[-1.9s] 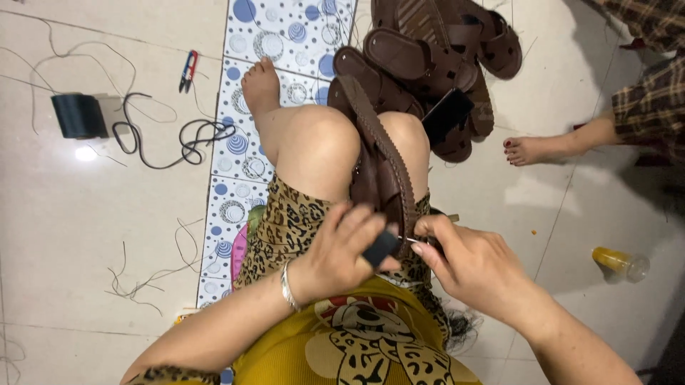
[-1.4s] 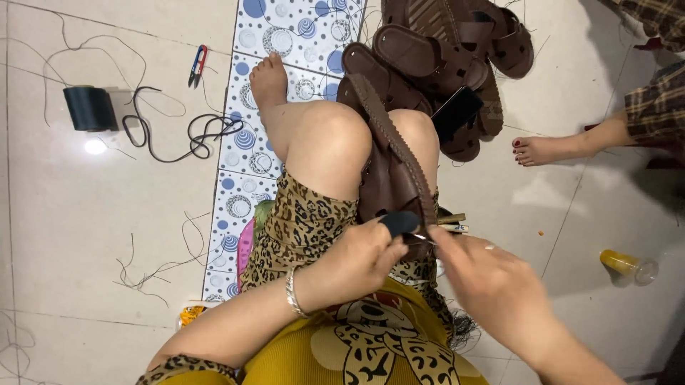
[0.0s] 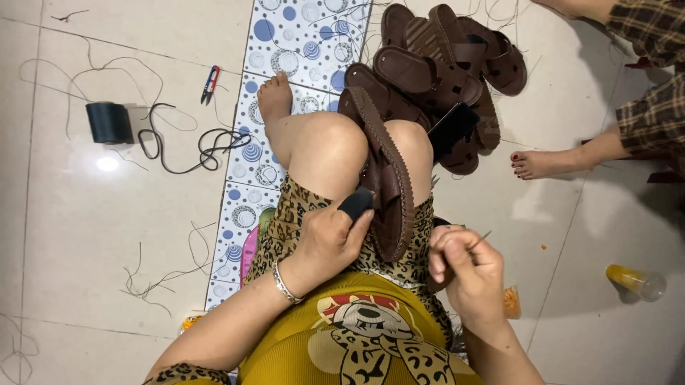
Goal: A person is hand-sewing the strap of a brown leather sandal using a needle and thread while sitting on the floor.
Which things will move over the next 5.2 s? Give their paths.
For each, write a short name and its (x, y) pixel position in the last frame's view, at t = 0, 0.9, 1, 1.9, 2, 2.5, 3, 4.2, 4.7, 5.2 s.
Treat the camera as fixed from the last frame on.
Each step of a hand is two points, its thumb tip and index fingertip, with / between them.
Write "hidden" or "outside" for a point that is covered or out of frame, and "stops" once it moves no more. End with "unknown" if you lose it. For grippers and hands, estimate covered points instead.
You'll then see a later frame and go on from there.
brown leather sandal: (387, 174) (387, 174) (387, 174) (387, 174) (387, 174) (387, 174) (387, 174) (378, 154) (390, 162) (390, 162)
sewing awl needle: (474, 245) (452, 279) (444, 280) (592, 225) (475, 226) (456, 213) (480, 231) (412, 229) (419, 234) (505, 253)
thin dark sewing thread: (412, 228) hidden hidden (375, 226) (379, 225) (401, 216) (291, 211) hidden hidden (434, 236)
left hand: (366, 213)/(364, 204) (366, 236)/(373, 206) (361, 232)/(369, 204) (324, 211)/(333, 201) (372, 268)/(360, 280) (383, 215)/(356, 236) (203, 170)/(210, 175) (410, 248)/(409, 180) (389, 232)/(397, 223) (364, 210)/(371, 182)
right hand: (449, 246)/(439, 250) (414, 291)/(424, 248) (412, 271)/(413, 259) (579, 210)/(594, 185) (452, 211)/(458, 192) (444, 207)/(442, 230) (464, 239)/(459, 196) (425, 234)/(419, 214) (431, 238)/(428, 215) (512, 264)/(489, 227)

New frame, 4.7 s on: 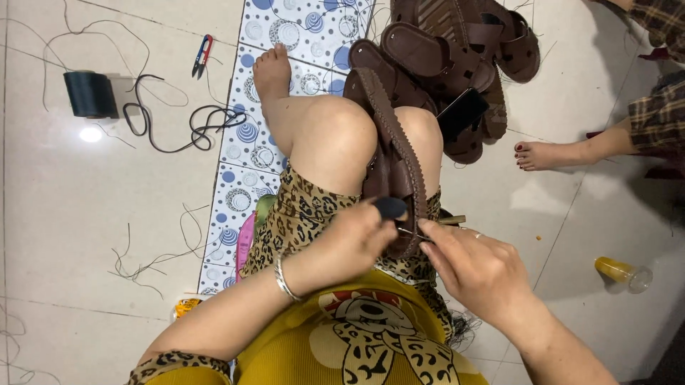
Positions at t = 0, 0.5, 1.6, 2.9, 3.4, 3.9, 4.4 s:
brown leather sandal: (397, 161) (397, 161) (397, 161) (397, 161) (389, 145) (399, 164) (399, 164)
sewing awl needle: (421, 236) (506, 257) (624, 224) (462, 241) (466, 241) (433, 229) (468, 239)
thin dark sewing thread: hidden (437, 238) (390, 227) (379, 228) hidden hidden hidden
left hand: (390, 232)/(398, 223) (366, 211)/(376, 183) (297, 185)/(298, 164) (189, 160)/(165, 153) (412, 246)/(417, 179) (376, 241)/(363, 241) (389, 221)/(383, 231)
right hand: (433, 240)/(432, 218) (513, 268)/(492, 229) (609, 208)/(625, 190) (461, 258)/(435, 227) (470, 274)/(441, 224) (436, 238)/(435, 210) (472, 247)/(453, 210)

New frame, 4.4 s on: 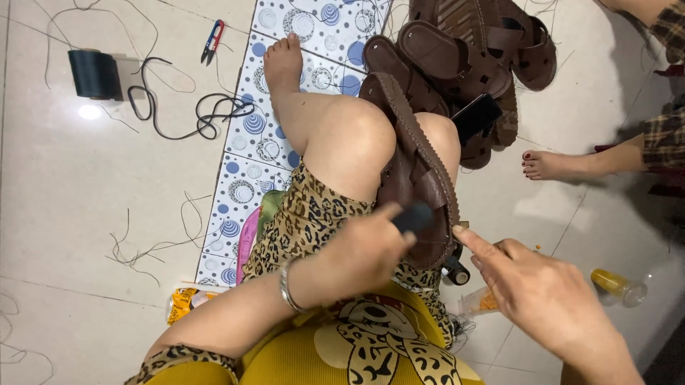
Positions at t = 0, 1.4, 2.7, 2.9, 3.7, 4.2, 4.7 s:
sewing awl needle: (482, 257) (490, 259) (491, 280) (533, 285) (472, 288) (640, 241) hidden
thin dark sewing thread: hidden (425, 246) (425, 249) (464, 257) (417, 256) (533, 233) (402, 231)
left hand: (406, 233)/(398, 242) (407, 224)/(417, 205) (407, 227)/(424, 214) (403, 223)/(417, 213) (382, 218)/(393, 195) (346, 271)/(313, 275) (284, 116)/(287, 147)
right hand: (485, 265)/(469, 226) (498, 283)/(466, 237) (508, 307)/(470, 256) (529, 301)/(517, 254) (453, 289)/(434, 286) (623, 222)/(646, 207) (488, 255)/(467, 301)

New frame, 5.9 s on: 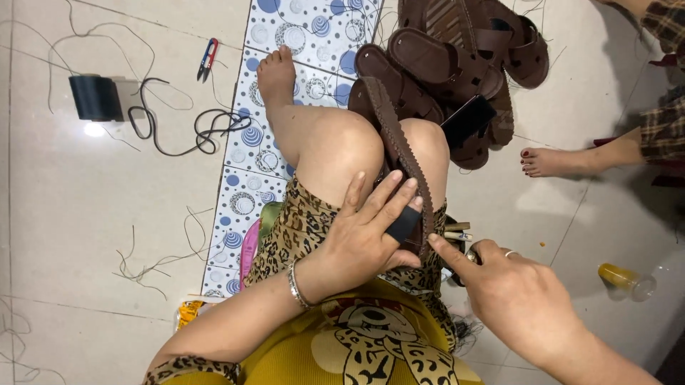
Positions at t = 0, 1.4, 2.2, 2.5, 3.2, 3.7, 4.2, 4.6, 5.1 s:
brown leather sandal: (401, 166) (408, 184) (408, 184) (408, 184) (408, 184) (408, 184) (405, 171) (405, 174) (412, 186)
sewing awl needle: (470, 255) hidden hidden (596, 219) (476, 260) (467, 244) (469, 249) (422, 239) (423, 242)
thin dark sewing thread: hidden hidden hidden (498, 235) (422, 235) (383, 236) hidden hidden hidden
left hand: (424, 261)/(418, 198) (404, 239)/(397, 244) (386, 233)/(392, 207) (337, 275)/(321, 282) (336, 166)/(330, 185) (191, 150)/(178, 153) (423, 261)/(419, 198) (415, 267)/(417, 199) (391, 244)/(396, 232)
right hand: (476, 296)/(443, 235) (512, 305)/(470, 249) (456, 237)/(449, 238) (579, 206)/(590, 181) (487, 214)/(467, 243) (468, 263)/(443, 234) (483, 277)/(442, 234) (429, 246)/(429, 234) (436, 244)/(439, 238)

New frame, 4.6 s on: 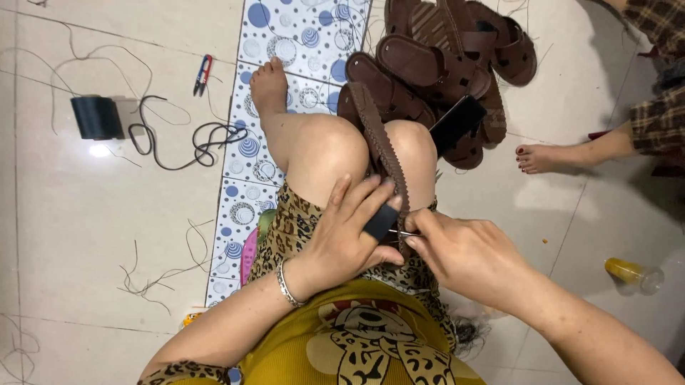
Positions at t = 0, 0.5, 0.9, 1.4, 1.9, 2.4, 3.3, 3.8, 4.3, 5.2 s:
brown leather sandal: (384, 169) (391, 180) (391, 180) (391, 180) (391, 180) (386, 180) (375, 185) (386, 188) (380, 190) (392, 207)
sewing awl needle: (410, 233) (410, 236) (464, 252) (432, 240) (445, 235) (450, 211) (419, 257) (396, 260) (385, 265) (403, 257)
thin dark sewing thread: hidden hidden hidden (402, 234) (409, 231) hidden hidden hidden hidden (368, 250)
left hand: (404, 261)/(399, 193) (380, 240)/(384, 228) (377, 231)/(381, 207) (391, 252)/(383, 217) (399, 238)/(390, 232) (414, 251)/(389, 189) (384, 265)/(341, 268) (364, 266)/(340, 274) (369, 267)/(342, 279) (355, 287)/(361, 248)
right hand: (417, 240)/(417, 228) (423, 237)/(425, 230) (486, 259)/(460, 230) (452, 256)/(425, 227) (458, 243)/(431, 232) (455, 223)/(432, 229) (405, 260)/(395, 233) (395, 268)/(372, 244) (396, 271)/(375, 252) (402, 271)/(401, 243)

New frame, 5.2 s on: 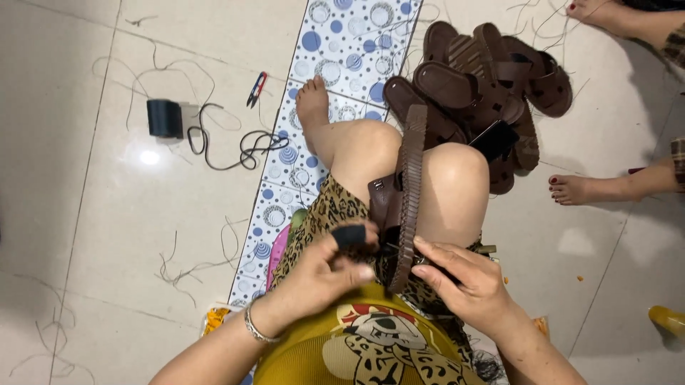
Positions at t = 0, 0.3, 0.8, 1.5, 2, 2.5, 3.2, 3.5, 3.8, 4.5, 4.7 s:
brown leather sandal: (402, 198) (402, 198) (402, 198) (402, 198) (409, 191) (404, 188) (422, 184) (429, 186) (396, 219) (422, 252) (430, 211)
sewing awl needle: (420, 258) (421, 257) (423, 259) (459, 267) (450, 253) (473, 249) (503, 245) (515, 243) (504, 250) (477, 242) (479, 221)
thin dark sewing thread: (385, 246) (390, 249) (397, 253) (407, 258) (499, 271) (560, 279) hidden hidden hidden hidden (346, 182)
left hand: (371, 277)/(380, 246) (354, 287)/(355, 287) (386, 263)/(385, 260) (432, 303)/(409, 215) (432, 278)/(404, 197) (408, 255)/(402, 195) (358, 212)/(361, 192) (367, 216)/(351, 178) (367, 216)/(378, 204) (337, 160)/(387, 149) (193, 116)/(236, 131)
right hand: (419, 273)/(418, 243) (420, 271)/(418, 242) (421, 275)/(416, 248) (451, 285)/(431, 258) (448, 260)/(444, 219) outside (429, 245)/(456, 191) (490, 248)/(486, 211) (508, 240)/(462, 224) (430, 234)/(452, 187) (447, 202)/(491, 157)

